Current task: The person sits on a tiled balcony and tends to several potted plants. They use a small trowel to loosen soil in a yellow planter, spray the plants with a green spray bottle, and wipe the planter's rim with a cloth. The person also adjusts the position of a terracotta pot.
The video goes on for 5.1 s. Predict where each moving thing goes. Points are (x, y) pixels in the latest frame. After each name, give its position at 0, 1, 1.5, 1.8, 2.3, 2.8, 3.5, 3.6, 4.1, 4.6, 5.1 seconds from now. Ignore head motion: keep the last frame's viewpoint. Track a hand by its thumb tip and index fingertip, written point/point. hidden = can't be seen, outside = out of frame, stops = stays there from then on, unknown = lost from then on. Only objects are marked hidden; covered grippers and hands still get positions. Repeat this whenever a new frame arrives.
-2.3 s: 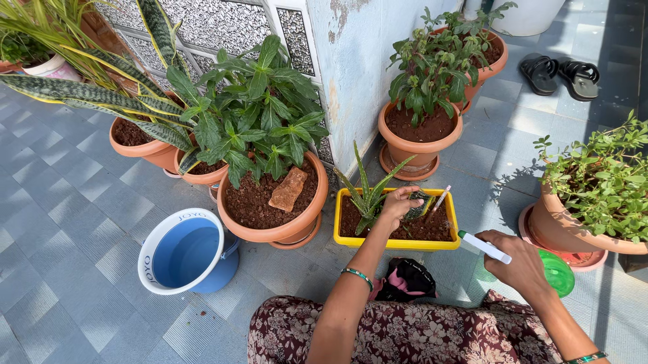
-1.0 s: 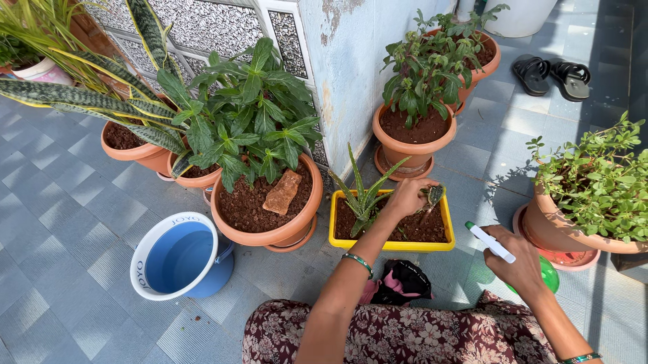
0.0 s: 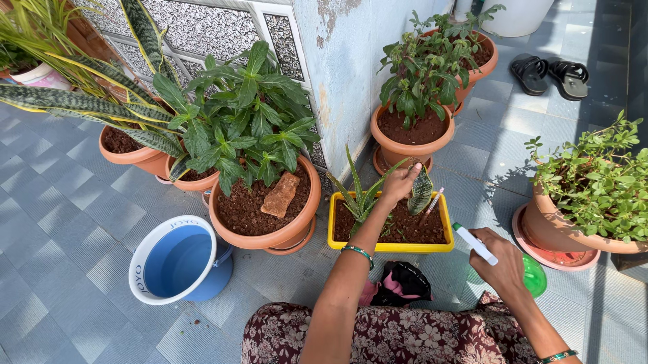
green spray bottle: (518, 269) (519, 272) (516, 271) (518, 274) (518, 275) (518, 268) (522, 269) (521, 268) (525, 269) (501, 270) (489, 269)
left hand: (420, 164)/(406, 187) (422, 166)/(408, 185) (422, 178)/(413, 168) (424, 184)/(424, 171) (425, 199)/(436, 191) (428, 160)/(418, 180) (428, 161)/(413, 179) (429, 162)/(418, 182) (442, 184)/(430, 191) (379, 206)/(367, 192) (379, 240)/(352, 250)
right hand: (479, 250)/(470, 233) (482, 253)/(472, 236) (482, 248)/(474, 229) (483, 254)/(472, 240) (483, 253)/(471, 238) (484, 247)/(474, 230) (485, 251)/(473, 233) (485, 252)/(474, 232) (481, 255)/(466, 241) (487, 248)/(484, 232) (480, 273)/(519, 230)

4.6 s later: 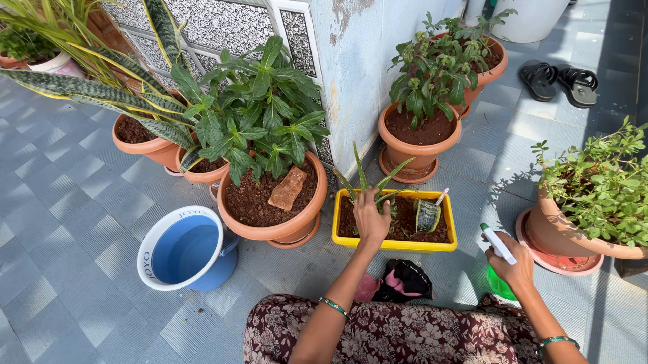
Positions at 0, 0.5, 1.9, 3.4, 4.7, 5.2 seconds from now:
yellow rectangular planter: (395, 220) (395, 218) (415, 207) (392, 206) stops
green spray bottle: (503, 273) (492, 271) (499, 267) (479, 260) (489, 261) (485, 258)
left hand: (385, 203)/(374, 188) (383, 237)/(356, 246) (394, 207)/(392, 216) (383, 213)/(386, 220) (387, 211)/(377, 192) (394, 214)/(377, 191)
right hand: (490, 250)/(488, 234) (482, 275)/(523, 234) (486, 222)/(472, 220) (474, 249)/(473, 227) (453, 257)/(442, 245) (448, 259)/(439, 249)

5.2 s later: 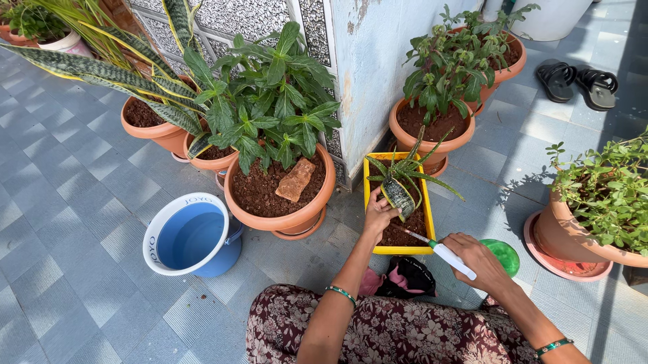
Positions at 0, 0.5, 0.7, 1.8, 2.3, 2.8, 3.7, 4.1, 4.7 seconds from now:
green spray bottle: (491, 259) (499, 262) (505, 265) (509, 259) (497, 254) (493, 253) (485, 259) (494, 252) (501, 269)
left hand: (400, 210)/(384, 187) (393, 198)/(384, 188) (395, 201)/(385, 187) (443, 185)/(454, 180) (424, 142)/(425, 147) (412, 133)/(423, 145) (424, 148)/(419, 142) (396, 178)/(406, 172) (386, 185)/(391, 171)
right hand: (454, 258)/(446, 247) (462, 259)/(450, 246) (463, 260)/(451, 247) (487, 248)/(479, 231) (474, 241)/(469, 225) (468, 241)/(461, 227) (462, 246)/(452, 231) (464, 241)/(458, 225) (468, 259)/(458, 252)

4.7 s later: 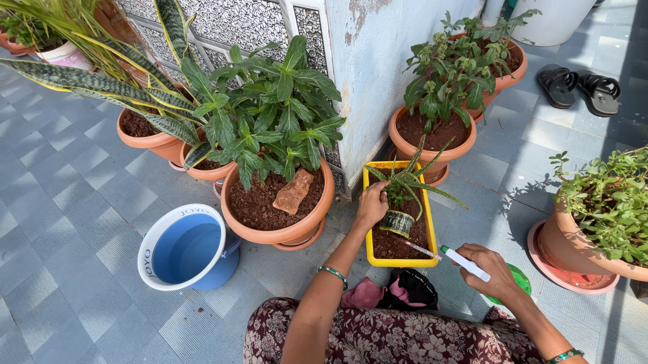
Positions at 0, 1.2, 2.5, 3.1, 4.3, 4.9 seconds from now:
green spray bottle: (501, 279) (528, 314) (498, 285) stops
pink and black cloth: (392, 291) (392, 291) (441, 290) (417, 285) (415, 288) (422, 288)
left hand: (383, 193)/(388, 179) (362, 274)/(354, 266) (377, 231)/(369, 227) (373, 243)/(364, 241) (372, 228)/(364, 233) (373, 227)/(365, 233)
right hand: (467, 269)/(457, 262) (493, 302)/(483, 289) (447, 278)/(453, 266) (414, 272)/(424, 264) (406, 280)/(402, 266) (391, 276)/(388, 264)

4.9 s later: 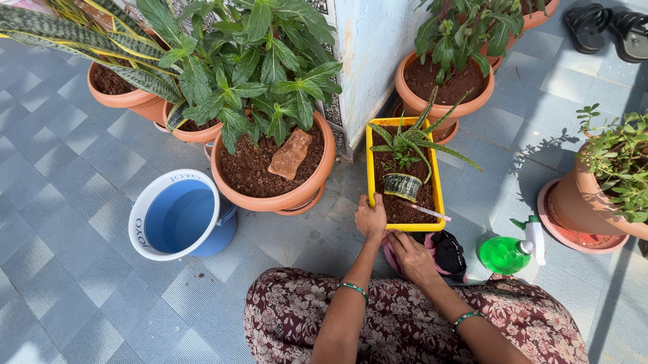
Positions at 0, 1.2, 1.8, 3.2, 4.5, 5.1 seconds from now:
yellow rectangular planter: (404, 175) (398, 175) (398, 178) (396, 178) (396, 177) (392, 181)
pink and black cloth: (427, 255) (436, 253) (435, 240) (439, 227) (447, 223) (451, 220)
left hand: (377, 193)/(369, 199) (381, 217)/(368, 219) (359, 182)/(353, 184) (361, 188)/(359, 185) (361, 186)/(359, 188) (366, 223)/(353, 226)
right hand: (395, 244)/(393, 232) (449, 224)/(449, 213) (435, 188)/(436, 184) (432, 190)/(430, 191) (430, 225)/(427, 223) (431, 184)/(427, 182)

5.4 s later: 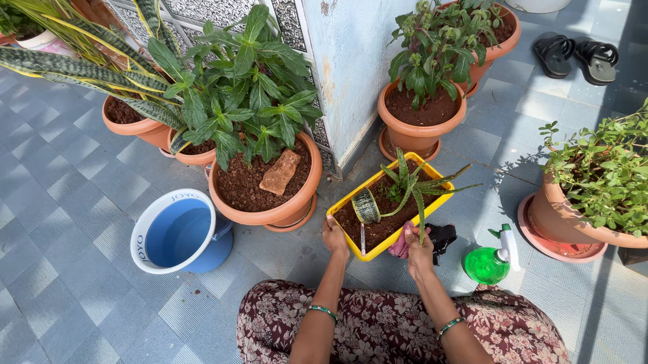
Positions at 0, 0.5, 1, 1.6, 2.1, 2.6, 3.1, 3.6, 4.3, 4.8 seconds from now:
yellow rectangular planter: (390, 206) (387, 203) (382, 197) (383, 195) (387, 200) (386, 197) (388, 198) (382, 204) stops
pink and black cloth: (419, 241) (424, 209) (411, 202) (426, 215) (436, 227) (429, 229) (422, 253) (422, 253) (436, 254) (427, 277)
left hand: (327, 216)/(323, 217) (320, 199)/(323, 209) (317, 201)/(309, 204) (382, 233)/(382, 220) (383, 237)/(383, 223) (386, 233)/(384, 223) (363, 231)/(367, 235) (336, 211)/(339, 215) (376, 229)/(374, 232) (377, 224)/(360, 229)
right hand: (408, 228)/(410, 228) (447, 200)/(450, 201) (432, 213)/(437, 210) (438, 223)/(434, 212) (455, 215)/(452, 207) (442, 221)/(439, 212) (453, 189)/(448, 191) (442, 239)/(442, 237) (447, 202)/(450, 197) (436, 251)/(437, 245)

